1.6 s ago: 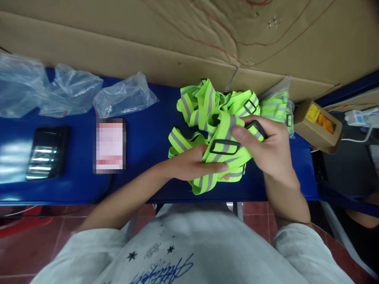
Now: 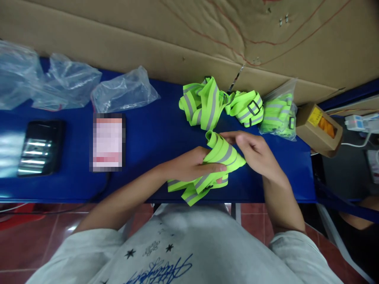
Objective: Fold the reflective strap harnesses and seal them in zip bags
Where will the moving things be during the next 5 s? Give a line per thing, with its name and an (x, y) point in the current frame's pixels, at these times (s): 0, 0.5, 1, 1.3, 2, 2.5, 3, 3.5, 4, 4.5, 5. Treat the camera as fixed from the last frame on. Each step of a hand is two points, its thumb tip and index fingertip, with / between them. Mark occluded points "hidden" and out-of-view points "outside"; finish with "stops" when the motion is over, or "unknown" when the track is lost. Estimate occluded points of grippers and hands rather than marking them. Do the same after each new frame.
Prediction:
neon green reflective strap harness: (218, 164) (220, 165) (218, 167) (215, 166) (218, 160) (221, 181) (228, 177) (220, 173) (223, 168) (216, 168) (215, 174)
left hand: (229, 171)/(224, 179) (228, 191)/(233, 182) (228, 187)/(214, 186) (225, 182)/(212, 184) (224, 174)/(223, 168) (236, 198)/(232, 184) (228, 199)/(229, 183) (240, 189)/(238, 170) (236, 184)/(235, 168) (230, 176)/(226, 168) (227, 185)/(222, 179)
right hand: (229, 142)/(219, 138) (223, 152)/(222, 132) (233, 138)/(228, 136) (212, 174)/(212, 140) (213, 169)/(215, 145) (222, 176)/(229, 156) (230, 160)/(232, 149) (223, 174)/(220, 161) (233, 138)/(228, 140) (228, 148)/(219, 137) (206, 177)/(204, 157)

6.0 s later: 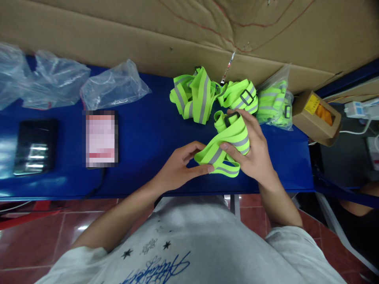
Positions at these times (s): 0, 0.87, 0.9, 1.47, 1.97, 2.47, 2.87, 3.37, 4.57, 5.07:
neon green reflective strap harness: (226, 146) (220, 152) (220, 153) (227, 131) (203, 146) (215, 153) (222, 158) (227, 160) (216, 158) (209, 159)
clear plastic zip bag: (114, 86) (114, 86) (114, 86) (114, 86) (114, 86) (114, 86) (154, 111) (181, 133) (189, 153) (177, 153)
left hand: (213, 168)/(208, 157) (206, 164)/(203, 162) (205, 163)/(201, 162) (210, 151)/(207, 120) (185, 142)/(199, 138) (165, 128)/(145, 79) (129, 87)/(110, 73) (171, 144)/(186, 117) (201, 173)/(202, 132) (204, 167)/(213, 135)
right hand: (220, 147)/(225, 119) (227, 141)/(220, 140) (228, 140)/(220, 139) (227, 142)/(247, 122) (201, 161)/(207, 130) (204, 161)/(213, 139) (212, 167)/(222, 150) (222, 163)/(220, 152) (209, 160)/(214, 150) (202, 162)/(201, 150)

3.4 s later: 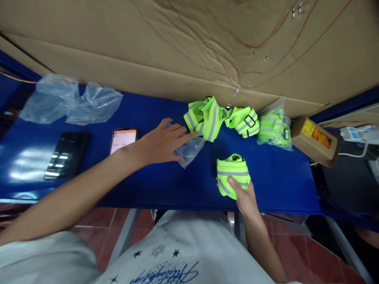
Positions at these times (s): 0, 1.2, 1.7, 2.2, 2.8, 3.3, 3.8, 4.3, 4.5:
neon green reflective strap harness: (233, 175) (223, 172) (217, 173) (214, 165) (188, 160) (187, 160) (212, 160) (200, 159) (198, 159)
clear plastic zip bag: (191, 148) (197, 167) (187, 166) (189, 161) (191, 160) (195, 161) (216, 157) (201, 158) (199, 157)
left hand: (183, 158)/(197, 135) (208, 186)/(211, 148) (211, 181)/(221, 151) (212, 174)/(230, 158) (219, 165)/(245, 161) (221, 176)/(224, 159) (217, 172)/(225, 150) (202, 140)/(209, 142) (197, 135)/(205, 140)
right hand: (228, 177)/(226, 167) (217, 174)/(221, 165) (211, 175)/(210, 164) (213, 164)/(212, 156) (212, 167)/(216, 172) (221, 198)/(208, 171) (227, 161)/(229, 145) (222, 149)/(222, 151) (223, 148)/(221, 150)

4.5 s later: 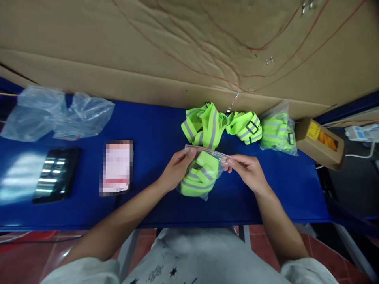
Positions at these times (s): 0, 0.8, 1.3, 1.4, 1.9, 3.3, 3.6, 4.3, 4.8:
neon green reflective strap harness: (200, 174) (197, 181) (197, 185) (197, 185) (198, 190) (196, 182) (196, 179) (198, 182) (200, 187)
clear plastic zip bag: (201, 170) (198, 177) (198, 180) (198, 180) (199, 186) (197, 178) (198, 175) (199, 178) (200, 182)
left hand: (197, 149)/(207, 152) (205, 159)/(204, 160) (208, 161)/(209, 161) (209, 162)/(209, 162) (213, 167)/(213, 161) (200, 153)/(201, 154) (202, 155)/(204, 152) (206, 158)/(206, 158) (209, 162)/(209, 161)
right hand: (226, 160)/(223, 162) (223, 162)/(224, 164) (219, 165)/(222, 168) (218, 166)/(220, 168) (216, 169)/(218, 170) (221, 162)/(224, 166) (223, 160)/(224, 163) (221, 163)/(222, 165) (220, 166)/(223, 168)

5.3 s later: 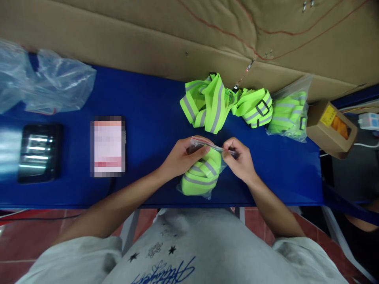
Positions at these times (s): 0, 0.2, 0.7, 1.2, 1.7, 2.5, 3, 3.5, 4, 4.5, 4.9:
neon green reflective strap harness: (201, 174) (201, 173) (201, 176) (201, 177) (201, 179) (201, 178) (202, 180) stops
clear plastic zip bag: (201, 169) (202, 169) (202, 172) (202, 173) (202, 175) (202, 174) (202, 177) (202, 176) (203, 177) stops
right hand: (223, 153)/(227, 155) (223, 154)/(226, 155) (221, 155)/(225, 156) (220, 157)/(223, 157) stops

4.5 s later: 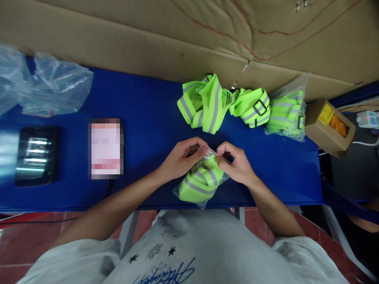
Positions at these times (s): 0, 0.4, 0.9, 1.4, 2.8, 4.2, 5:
left hand: (212, 149)/(209, 152) (213, 151)/(211, 153) (214, 152)/(211, 155) (214, 154)/(212, 156) (212, 153)/(211, 154) (214, 156)/(213, 157) (214, 158)/(214, 160)

